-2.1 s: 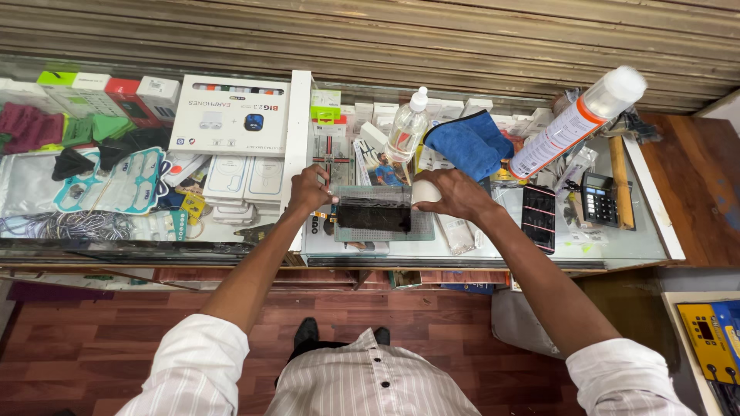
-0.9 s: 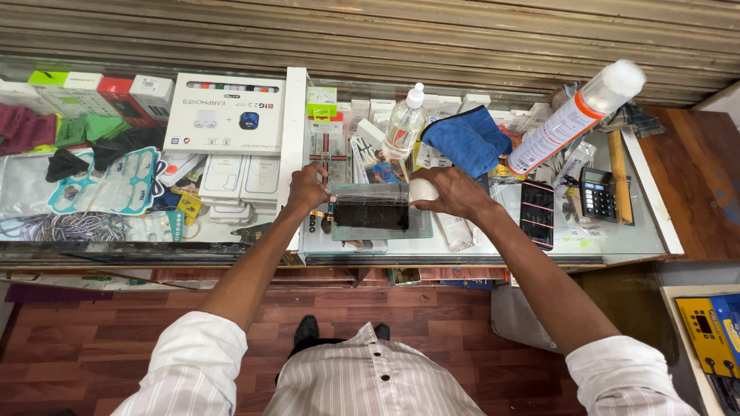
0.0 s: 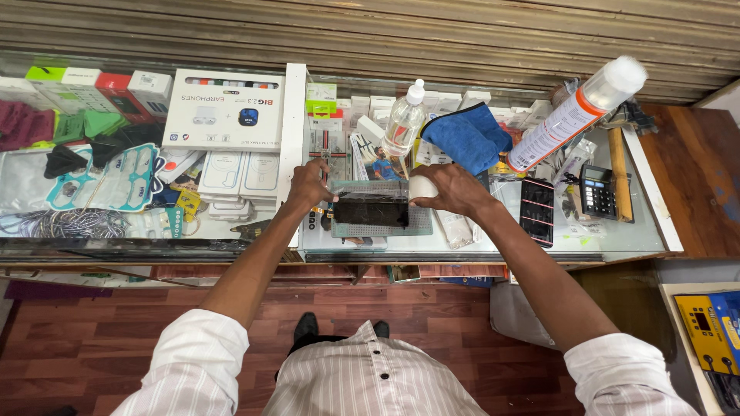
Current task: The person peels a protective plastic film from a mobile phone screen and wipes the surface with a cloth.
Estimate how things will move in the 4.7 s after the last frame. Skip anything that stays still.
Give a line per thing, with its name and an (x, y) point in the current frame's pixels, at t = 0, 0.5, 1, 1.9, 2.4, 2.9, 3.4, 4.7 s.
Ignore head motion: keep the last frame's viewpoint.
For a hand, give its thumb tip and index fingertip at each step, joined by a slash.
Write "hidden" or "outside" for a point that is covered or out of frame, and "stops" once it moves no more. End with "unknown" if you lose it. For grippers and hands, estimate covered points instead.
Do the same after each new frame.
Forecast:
right hand: (412, 206)/(415, 175) (414, 208)/(412, 173) (412, 207)/(408, 175) (430, 209)/(428, 178) (430, 206)/(425, 176) (441, 189)/(418, 190) (438, 190)/(414, 194) (439, 194)/(413, 202)

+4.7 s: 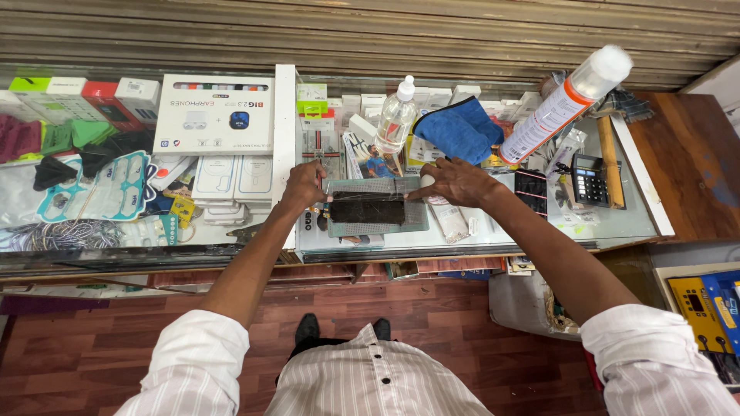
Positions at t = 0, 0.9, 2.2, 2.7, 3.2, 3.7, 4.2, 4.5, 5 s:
left hand: (330, 202)/(322, 178) (330, 201)/(321, 178) (330, 201)/(320, 177) (331, 199)/(322, 176) (376, 226)/(372, 197) (382, 235)/(368, 200) (379, 242)/(356, 207) (369, 242)/(361, 202) (366, 247)/(345, 217)
right hand: (432, 190)/(407, 199) (429, 187)/(406, 197) (428, 186)/(403, 195) (426, 191)/(403, 195) (434, 209)/(408, 198) (388, 222)/(384, 193) (384, 233)/(401, 198) (363, 239)/(374, 203) (368, 228)/(381, 196)

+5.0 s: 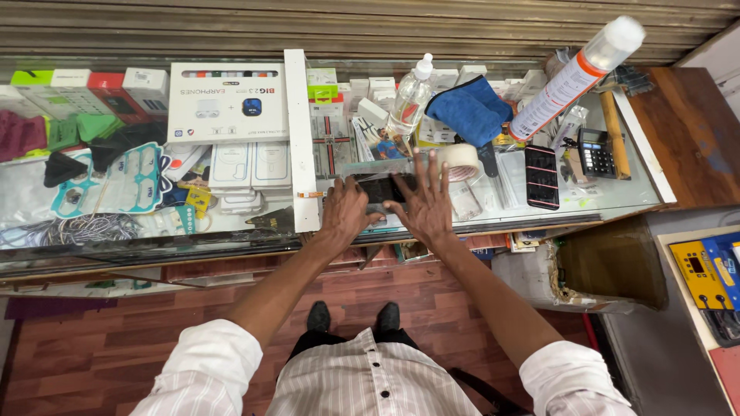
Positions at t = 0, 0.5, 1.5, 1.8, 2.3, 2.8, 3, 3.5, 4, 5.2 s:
left hand: (380, 223)/(358, 195) (375, 219)/(363, 197) (374, 220)/(364, 203) (375, 219)/(364, 202) (374, 220)/(363, 193) (359, 203)/(356, 200) (352, 169)/(340, 165) (348, 171)/(340, 162) (348, 165)/(347, 167) (359, 183)/(347, 167)
right hand: (383, 203)/(394, 172) (381, 203)/(390, 176) (393, 196)/(406, 162) (387, 201)/(394, 167) (387, 202)/(404, 167) (364, 198)/(381, 166) (362, 198)/(388, 170) (357, 201)/(388, 171) (358, 201)/(387, 170) (366, 196)/(384, 170)

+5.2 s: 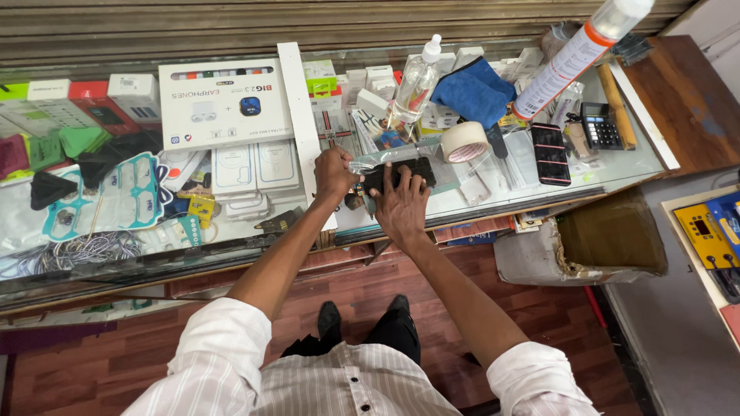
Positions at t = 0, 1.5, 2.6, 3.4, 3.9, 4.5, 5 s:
left hand: (362, 179)/(349, 164) (356, 161)/(348, 162) (359, 169)/(348, 161) (352, 168)/(347, 162) stops
right hand: (373, 191)/(388, 163) (376, 196)/(371, 171) (373, 196)/(372, 170) (377, 198)/(367, 167) (374, 196)/(366, 168) (374, 194)/(363, 166) (367, 197)/(354, 167)

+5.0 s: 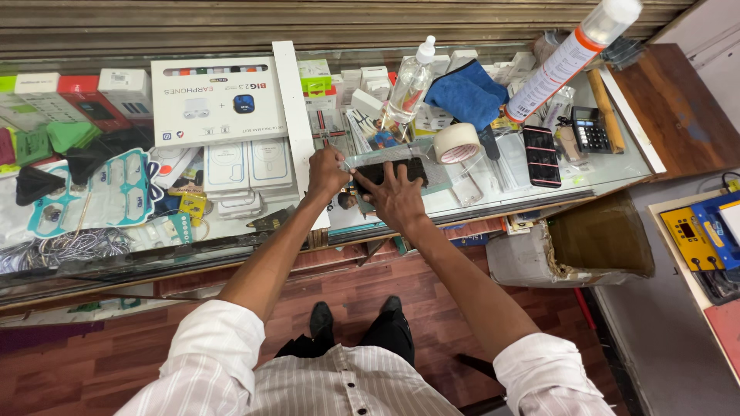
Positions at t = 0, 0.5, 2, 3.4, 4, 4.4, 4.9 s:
left hand: (350, 175)/(340, 161) (357, 176)/(338, 161) (352, 176)/(320, 137) (384, 178)/(379, 161) (404, 195)/(406, 171) (409, 188)/(405, 168) (413, 198)/(410, 165)
right hand: (365, 199)/(352, 170) (366, 193)/(358, 170) (465, 181)/(464, 178) (486, 215)/(483, 202) (426, 170)/(428, 170) (457, 175)/(455, 171) (459, 168)/(477, 144)

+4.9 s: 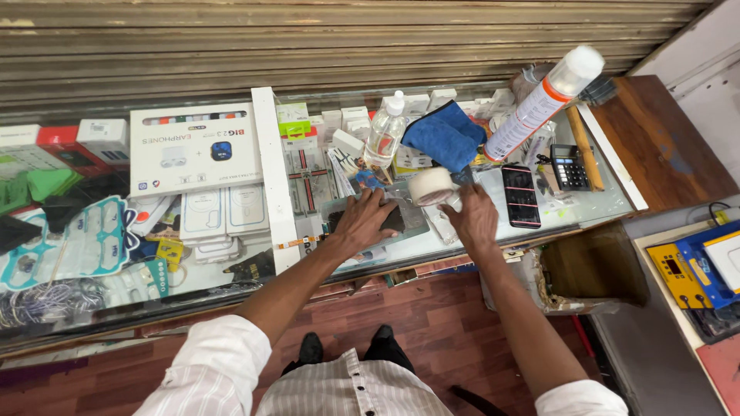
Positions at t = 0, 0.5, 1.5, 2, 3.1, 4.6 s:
black phone screen panel: (372, 221) (372, 221) (372, 221) (367, 223) (351, 203) (373, 203)
left hand: (395, 240)/(392, 207) (395, 240)/(396, 208) (347, 213)/(332, 196) (325, 228)/(306, 201) (295, 174)/(295, 180) (360, 193)/(353, 190)
right hand: (442, 209)/(458, 186) (444, 179)/(436, 163) (455, 189)/(439, 170) (413, 208)/(405, 199) (364, 215)/(364, 203) (380, 230)/(391, 206)

